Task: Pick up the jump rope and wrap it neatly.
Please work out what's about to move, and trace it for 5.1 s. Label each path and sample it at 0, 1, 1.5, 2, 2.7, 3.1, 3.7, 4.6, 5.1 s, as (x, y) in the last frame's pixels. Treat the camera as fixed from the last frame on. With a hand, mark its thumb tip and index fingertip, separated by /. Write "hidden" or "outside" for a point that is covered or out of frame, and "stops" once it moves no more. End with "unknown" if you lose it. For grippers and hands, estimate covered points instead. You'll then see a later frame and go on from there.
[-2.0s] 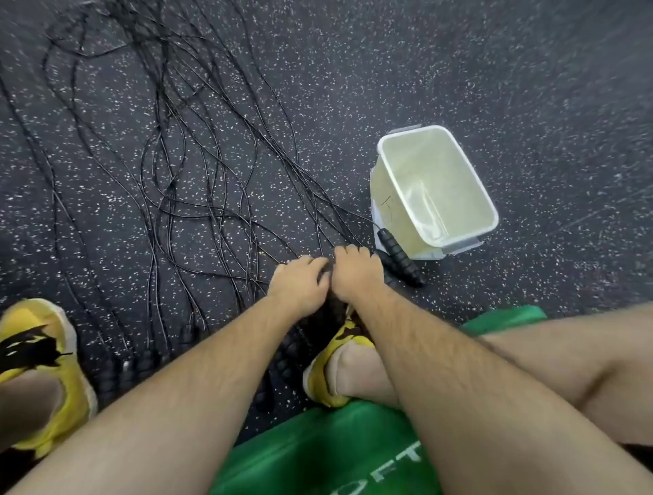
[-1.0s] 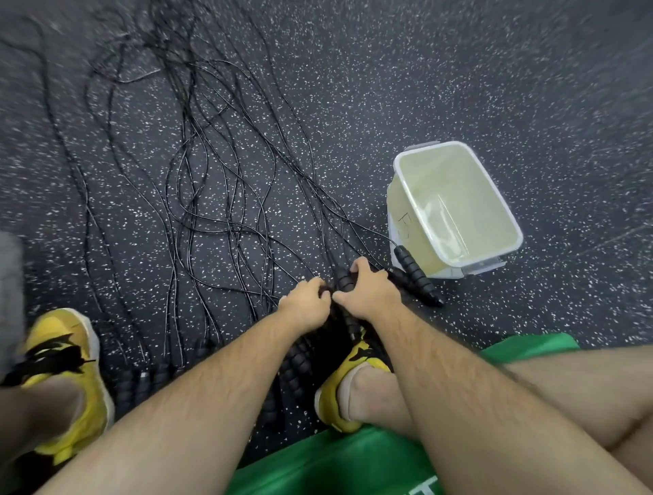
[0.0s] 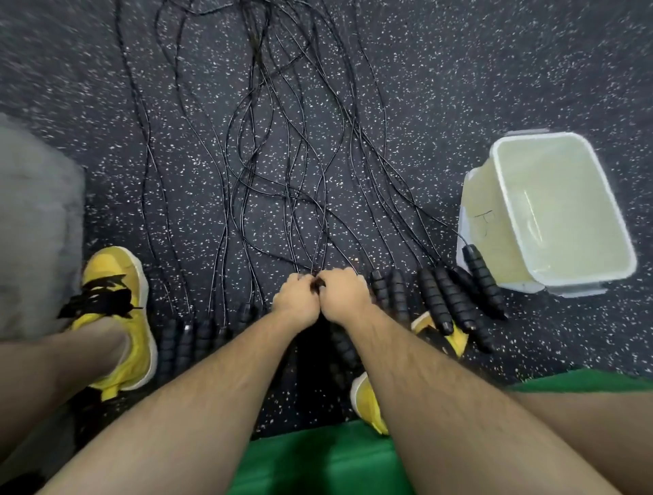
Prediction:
black jump rope with foam handles: (317, 286) (284, 255) (287, 255) (278, 273) (274, 268) (280, 269) (255, 215) outside outside
left hand: (317, 289)/(315, 290) (255, 218)/(275, 233) (287, 277)/(298, 278) (263, 228)/(275, 228) (258, 222)/(273, 214) (263, 256)/(276, 255) (235, 175)/(242, 175) unknown
right hand: (321, 286)/(321, 281) (283, 252)/(287, 264) (288, 209)/(282, 226) (282, 289)/(276, 302) (278, 277)/(273, 283) (269, 223)/(256, 232) (253, 224)/(268, 198) unknown

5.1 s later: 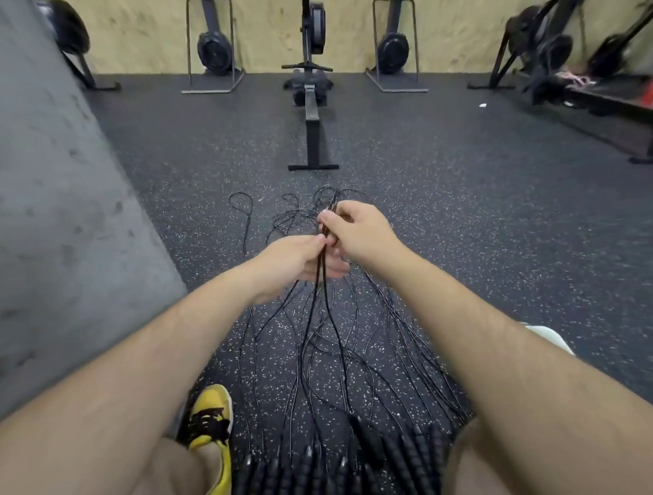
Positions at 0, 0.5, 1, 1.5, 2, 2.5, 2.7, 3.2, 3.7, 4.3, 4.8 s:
black jump rope with foam handles: (322, 281) (332, 258) (338, 267) (331, 277) (315, 262) (336, 277) (343, 277) (337, 278) (328, 289) (324, 278) (327, 276)
left hand: (323, 236)/(337, 256) (335, 182)/(347, 192) (332, 215)/(344, 231) (331, 197)/(333, 209) (314, 231)/(323, 229) (340, 226)/(344, 228) (337, 210)/(338, 209) (329, 223)/(335, 215) (325, 198)/(330, 195) (323, 206)/(332, 217) (329, 233)/(336, 246)
right hand: (324, 214)/(332, 233) (320, 254)/(324, 260) (335, 202)/(349, 221) (329, 249)/(317, 242) (316, 204)/(314, 214) (347, 194)/(336, 194) (352, 197)/(341, 197) (335, 201)/(340, 215) (320, 218)/(337, 230) (331, 224)/(324, 221) (328, 205)/(337, 216)

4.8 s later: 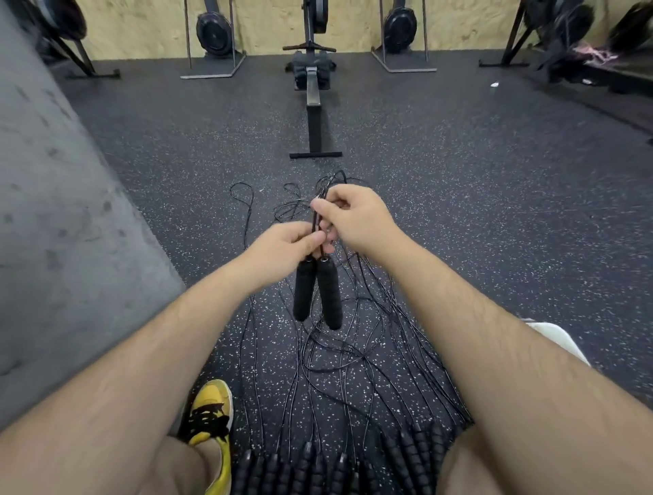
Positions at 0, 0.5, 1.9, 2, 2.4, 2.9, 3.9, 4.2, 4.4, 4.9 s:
black jump rope with foam handles: (317, 281) (317, 267) (317, 230) (317, 231) (315, 229) (312, 207) (299, 219) (300, 220) (301, 223) (311, 248)
left hand: (320, 234)/(327, 248) (317, 200)/(323, 213) (299, 253)/(297, 215) (302, 252)/(296, 221) (308, 250)/(298, 218) (308, 226)/(297, 199) (310, 251)/(280, 199) (312, 241)/(305, 182) (312, 247)/(301, 197) (315, 271)/(317, 225)
right hand: (318, 205)/(327, 217) (307, 264)/(309, 244) (327, 254)/(331, 212) (327, 251)/(339, 215) (321, 243)/(330, 220) (251, 292)/(253, 254) (310, 213)/(322, 226) (317, 217)/(341, 224) (324, 218)/(332, 220) (342, 202)/(347, 210)

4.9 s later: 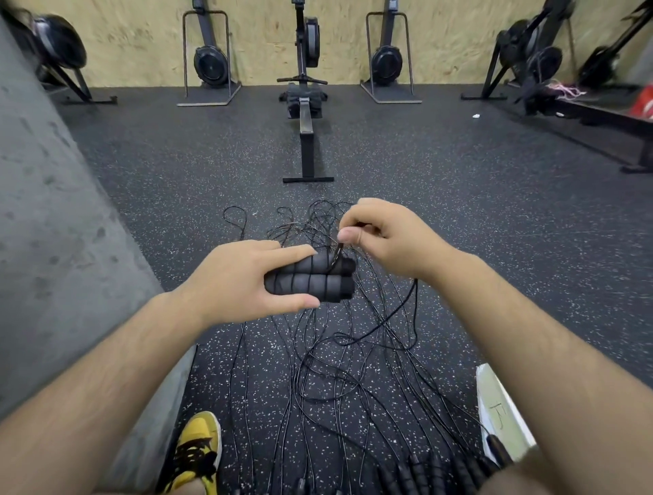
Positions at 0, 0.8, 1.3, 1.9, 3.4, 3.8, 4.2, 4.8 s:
black jump rope with foam handles: (308, 276) (257, 241) (297, 277) (301, 259) (304, 280) (325, 273) (308, 244) (272, 234)
left hand: (314, 299)/(315, 252) (272, 257)/(258, 219) (302, 298)/(302, 255) (305, 288)/(309, 231) (308, 300)/(307, 257) (325, 302)/(330, 245) (308, 273)/(301, 217) (274, 256)/(263, 215)
right hand: (339, 231)/(343, 238) (296, 277)/(302, 294) (331, 241)/(332, 243) (331, 259)/(315, 251) (319, 249)/(327, 252) (336, 236)/(339, 250) (324, 264)/(323, 271) (301, 274)/(316, 296)

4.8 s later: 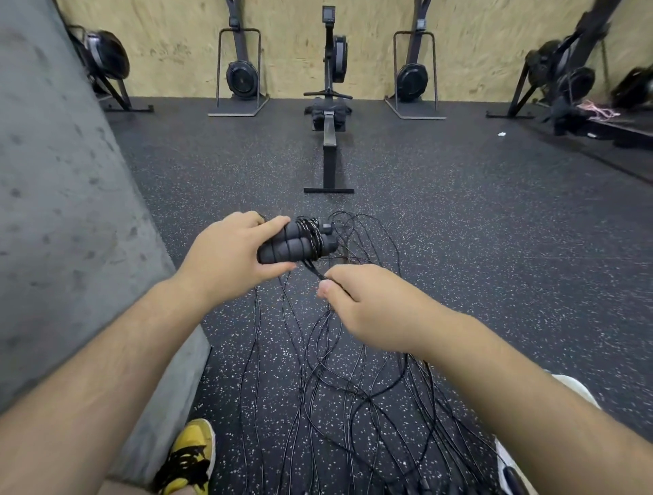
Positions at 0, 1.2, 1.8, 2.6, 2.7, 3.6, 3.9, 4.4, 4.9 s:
black jump rope with foam handles: (296, 242) (322, 250) (313, 281) (344, 262) (333, 252) (341, 300) (365, 294) (306, 251) (310, 284)
left hand: (296, 263)/(287, 222) (319, 276)/(315, 225) (308, 302)/(312, 260) (335, 298)/(335, 241) (323, 289)/(322, 241) (325, 330)/(338, 273) (345, 339)/(349, 269) (300, 283)/(287, 240) (301, 311)/(305, 267)
right hand: (322, 282)/(336, 305) (322, 285)/(320, 295) (336, 268)/(342, 273) (343, 287)/(346, 295) (328, 278)/(325, 296) (357, 259)/(355, 258) (362, 267)/(363, 266) (304, 300)/(310, 324) (317, 281)/(320, 281)

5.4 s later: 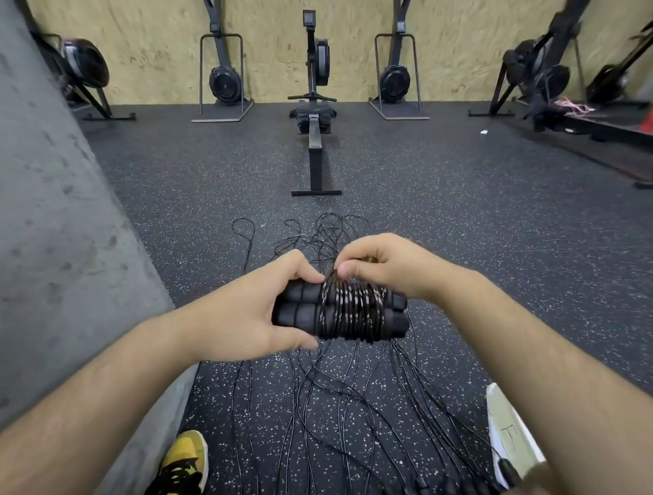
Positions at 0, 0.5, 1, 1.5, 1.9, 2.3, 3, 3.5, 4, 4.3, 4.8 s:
black jump rope with foam handles: (340, 310) (306, 239) (276, 221) (284, 233) (281, 224) (287, 226) (294, 227) (289, 232) (286, 229) (288, 225) (284, 220)
left hand: (313, 345)/(316, 285) (305, 269)/(293, 227) (276, 230)/(293, 191) (271, 229)/(293, 203) (266, 248)/(284, 201) (284, 265)/(284, 212) (298, 267)/(289, 212) (288, 269)/(286, 216) (287, 268)/(282, 213) (294, 264)/(283, 210) (286, 260)/(278, 200)
right hand: (334, 269)/(336, 276) (307, 291)/(300, 299) (290, 266)/(279, 246) (293, 253)/(294, 216) (323, 244)/(329, 257) (322, 253)/(333, 265) (340, 249)/(351, 261) (319, 254)/(322, 256) (313, 253)/(304, 235) (325, 249)/(323, 252) (310, 257)/(310, 258)

